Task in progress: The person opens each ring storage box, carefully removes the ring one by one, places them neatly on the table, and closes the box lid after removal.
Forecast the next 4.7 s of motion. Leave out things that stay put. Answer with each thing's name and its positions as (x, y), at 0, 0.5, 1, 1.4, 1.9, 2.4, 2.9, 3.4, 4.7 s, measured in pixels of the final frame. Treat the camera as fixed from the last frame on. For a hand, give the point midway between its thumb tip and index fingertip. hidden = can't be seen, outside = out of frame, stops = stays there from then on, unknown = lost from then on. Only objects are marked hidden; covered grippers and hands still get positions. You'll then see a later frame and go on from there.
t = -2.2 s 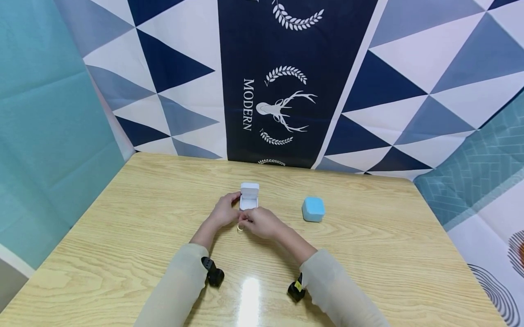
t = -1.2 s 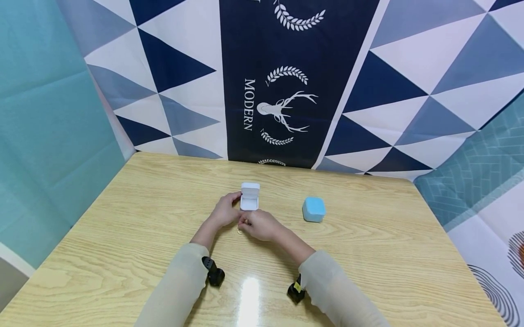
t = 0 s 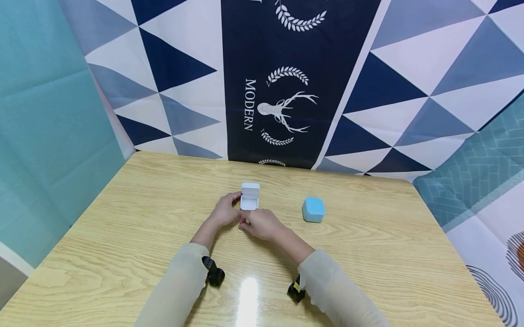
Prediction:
right hand: (247, 226) (248, 226) (251, 219) (255, 210) (261, 204) (266, 196) (269, 189) (267, 184) (260, 184)

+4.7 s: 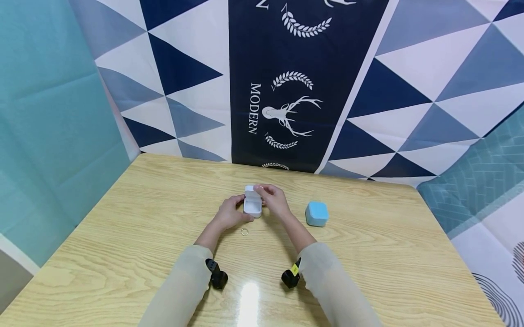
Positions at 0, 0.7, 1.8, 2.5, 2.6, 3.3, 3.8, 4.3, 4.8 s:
right hand: (264, 186) (263, 188) (264, 191) (264, 193) (263, 193) (263, 194) stops

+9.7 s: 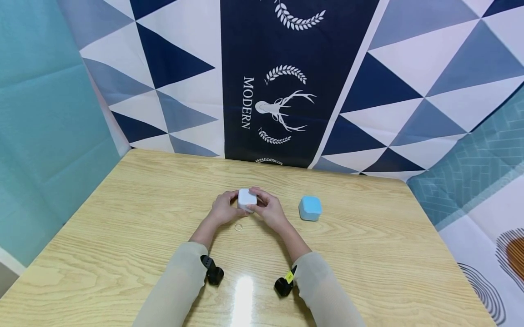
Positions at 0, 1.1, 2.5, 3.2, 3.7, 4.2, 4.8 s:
left hand: (253, 201) (250, 197) (272, 194) (296, 202) (307, 208) (309, 210) (313, 210)
right hand: (257, 197) (273, 191) (320, 191) (335, 200) (331, 207) (328, 208) (325, 208)

